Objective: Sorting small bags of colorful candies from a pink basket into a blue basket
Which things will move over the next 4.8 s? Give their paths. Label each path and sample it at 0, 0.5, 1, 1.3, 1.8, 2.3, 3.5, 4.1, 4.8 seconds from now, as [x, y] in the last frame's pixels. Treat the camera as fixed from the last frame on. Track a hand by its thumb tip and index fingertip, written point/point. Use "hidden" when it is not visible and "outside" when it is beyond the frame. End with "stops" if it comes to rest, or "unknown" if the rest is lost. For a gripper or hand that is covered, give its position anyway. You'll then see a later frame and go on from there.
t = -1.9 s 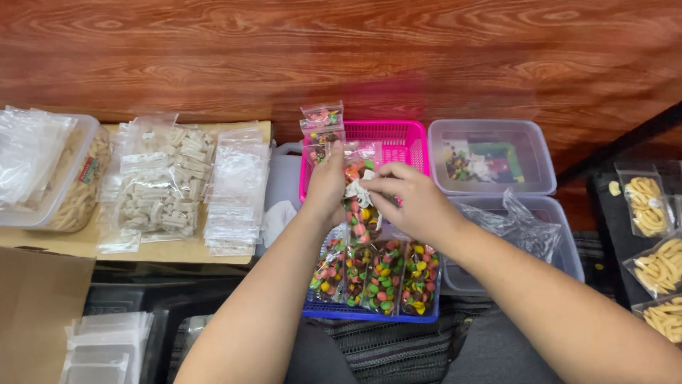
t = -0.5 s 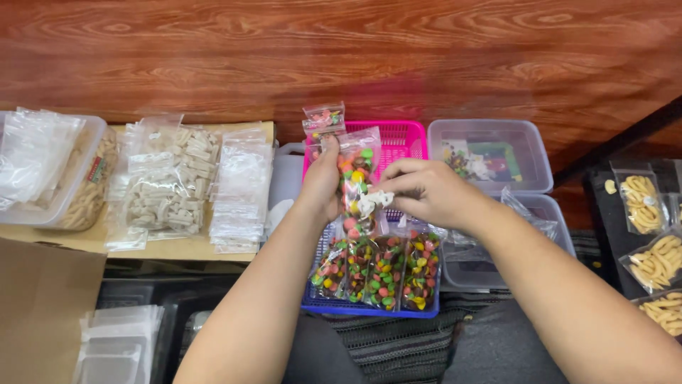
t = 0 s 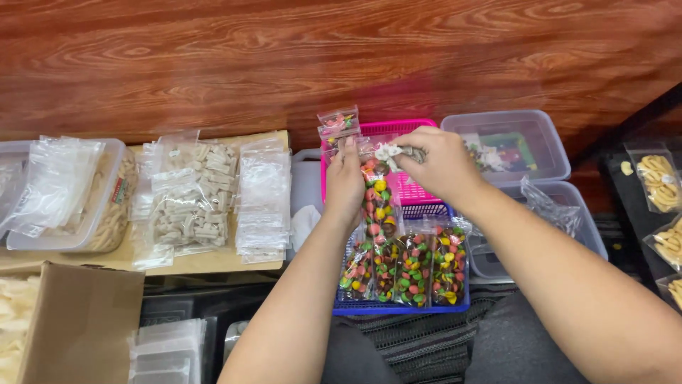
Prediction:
crumpled white tissue: [388, 155] [401, 157] [409, 177] [406, 177] [417, 169] [398, 142] [357, 173] [386, 176] [367, 179]
small clear bag of colorful candies: [378, 192] [387, 210] [389, 216] [383, 210] [392, 169] [387, 185] [359, 192] [364, 173] [349, 173]
left hand: [359, 138]/[371, 140] [379, 148]/[393, 159] [395, 161]/[401, 188] [384, 156]/[383, 190] [408, 160]/[384, 134] [393, 143]/[404, 147] [335, 142]/[357, 147] [368, 149]/[361, 152] [345, 154]/[330, 171]
right hand: [397, 159]/[391, 146] [409, 163]/[402, 151] [408, 164]/[394, 162] [398, 182]/[409, 192] [405, 171]/[406, 175] [399, 152]/[392, 134] [373, 178]/[357, 172] [365, 183]/[365, 170] [360, 187]/[356, 173]

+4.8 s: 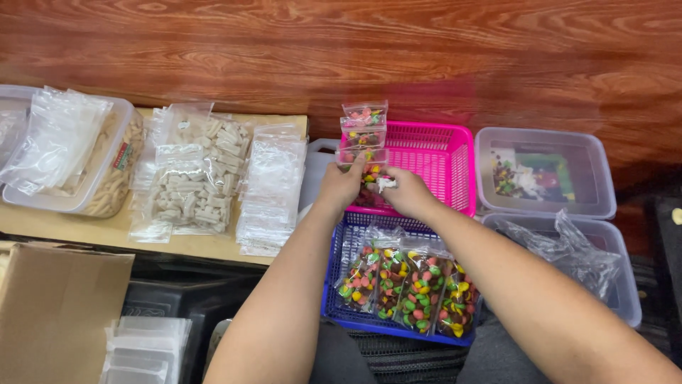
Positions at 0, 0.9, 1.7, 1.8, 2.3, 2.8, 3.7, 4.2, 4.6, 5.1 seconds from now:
crumpled white tissue: [386, 183] [385, 192] [423, 229] [426, 228] [456, 196] [422, 185] [427, 176] [438, 159] [430, 164] [401, 228]
small clear bag of colorful candies: [368, 178] [367, 185] [364, 193] stops
small clear bag of colorful candies: [422, 290] [422, 290] [422, 290] [422, 292] [403, 260] [415, 241] [420, 232] [429, 220] [429, 221] [408, 193]
left hand: [367, 155]/[348, 169] [356, 173]/[338, 176] [391, 255]/[383, 224] [393, 256]/[383, 223] [451, 236]/[445, 232] [437, 174]/[449, 189] [414, 154]/[432, 181] [422, 142]/[433, 180] [418, 143]/[440, 140] [374, 144]/[410, 162]
right hand: [377, 192]/[375, 175] [387, 201]/[383, 176] [421, 252]/[425, 232] [422, 249]/[426, 231] [425, 201]/[427, 202] [443, 197]/[415, 166] [442, 182]/[425, 168] [454, 171]/[433, 148] [450, 177]/[430, 155] [422, 228]/[391, 215]

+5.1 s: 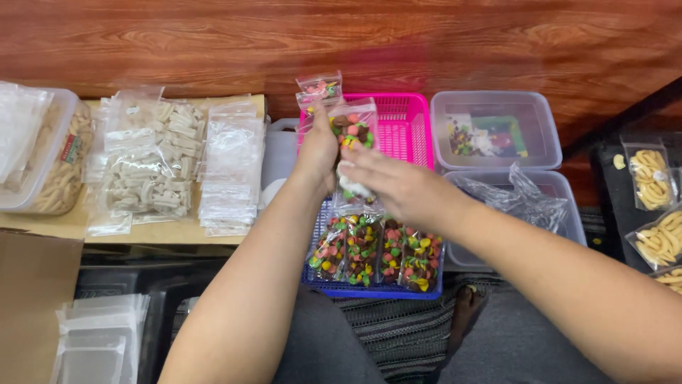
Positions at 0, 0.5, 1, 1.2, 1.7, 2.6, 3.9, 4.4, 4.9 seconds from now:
crumpled white tissue: [353, 183] [343, 191] [385, 168] [389, 163] [371, 138] [368, 134] [429, 107] [384, 123] [423, 124]
small clear bag of colorful candies: [355, 147] [337, 143] [348, 139] [348, 138] [375, 145] [360, 141] [374, 138] [381, 151] [370, 137]
left hand: [322, 107]/[360, 123] [303, 101]/[342, 117] [316, 85]/[350, 111] [323, 89]/[344, 110] [353, 93]/[358, 86] [333, 97]/[341, 81] [406, 152]/[385, 119] [415, 168]/[394, 129] [403, 138]/[379, 116]
right hand: [373, 180]/[342, 171] [363, 196]/[333, 180] [395, 166]/[366, 154] [384, 171]/[369, 147] [383, 144]/[362, 122] [370, 151]/[360, 117] [397, 112]/[404, 103] [402, 127]/[377, 106] [423, 117]/[412, 105]

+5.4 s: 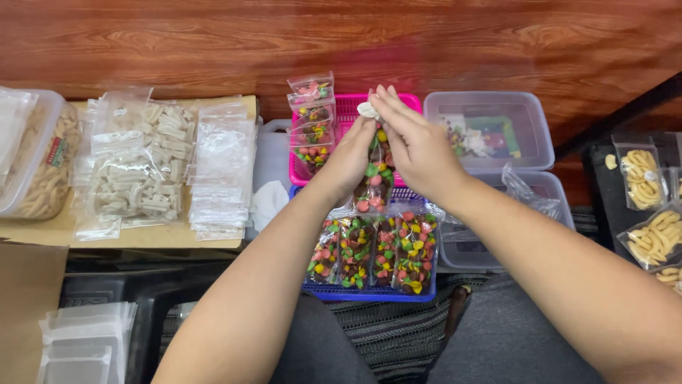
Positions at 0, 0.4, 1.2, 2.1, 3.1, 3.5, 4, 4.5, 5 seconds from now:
crumpled white tissue: [368, 110] [348, 132] [370, 184] [381, 132] [358, 121] [358, 123] [359, 123] [362, 125] [393, 156]
small clear bag of colorful candies: [375, 162] [357, 145] [333, 129] [379, 107] [351, 100] stops
left hand: [373, 113]/[378, 106] [334, 92]/[338, 90] [294, 81]/[331, 100] [369, 130]/[355, 143] [375, 198]/[350, 200] [375, 198]/[351, 202] [375, 199]/[353, 204] [375, 201]/[355, 204] [371, 216]/[356, 187]
right hand: [387, 125]/[368, 97] [383, 164]/[344, 136] [388, 166]/[363, 169] [361, 121]/[374, 116] [345, 112]/[358, 101] [346, 114]/[360, 104] [345, 113]/[363, 107] [347, 113]/[373, 108] [373, 149]/[396, 155]

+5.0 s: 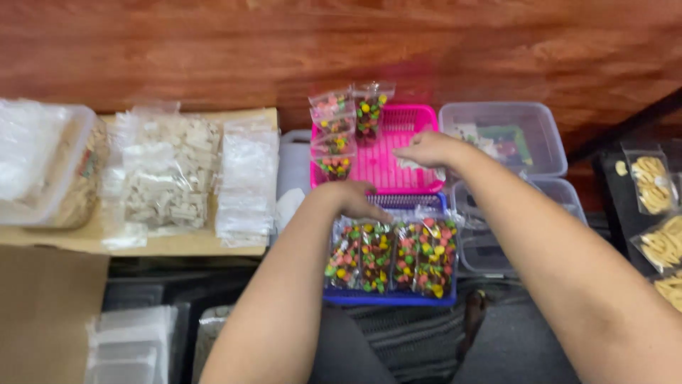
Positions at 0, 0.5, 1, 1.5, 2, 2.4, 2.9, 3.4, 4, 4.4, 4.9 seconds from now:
crumpled white tissue: [410, 161] [432, 216] [422, 217] [422, 204] [432, 189] [434, 185] [425, 144] [371, 148] [378, 184] [380, 209] [392, 210]
small clear bag of colorful candies: [375, 255] [375, 255] [381, 253] [384, 241] [389, 226] [389, 221] [380, 195] [368, 191] [391, 161] [390, 174] [387, 169]
left hand: [391, 219]/[373, 191] [384, 235]/[373, 223] [391, 231]/[389, 223] [388, 229]/[389, 216] [393, 208]/[392, 200] [395, 203]/[393, 197] [400, 161]/[406, 163] [351, 130]/[381, 144] [362, 119]/[396, 137] [372, 127]/[394, 156] [357, 123]/[390, 143]
right hand: [391, 154]/[412, 160] [426, 235]/[413, 211] [401, 231]/[398, 218] [402, 220]/[401, 217] [414, 203]/[413, 202] [411, 199]/[413, 199] [404, 141]/[403, 130] [369, 174]/[364, 154] [399, 188]/[374, 166] [384, 219]/[374, 201] [400, 219]/[384, 204]

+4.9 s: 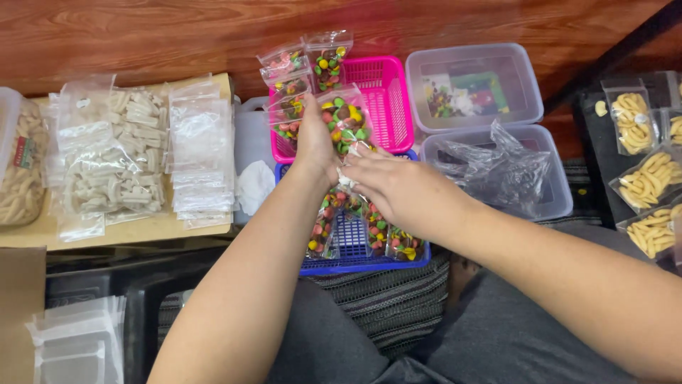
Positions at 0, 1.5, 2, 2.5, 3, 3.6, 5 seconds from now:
crumpled white tissue: [347, 176] [388, 117] [387, 107] [396, 92] [343, 137] [336, 150] [360, 131]
small clear bag of colorful candies: [347, 133] [349, 157] [343, 147] [352, 148] [349, 134] [346, 122] [340, 128]
left hand: [306, 84]/[346, 104] [394, 146]/[369, 130] [383, 137]/[360, 102] [372, 133]/[365, 85] [322, 64]/[363, 76] [310, 70]/[351, 68] [298, 82]/[348, 88]
right hand: [356, 186]/[338, 171] [387, 134]/[377, 123] [375, 121]/[373, 111] [390, 96]/[387, 52] [360, 157]/[333, 149] [343, 170]/[324, 168] [376, 150]/[343, 135]

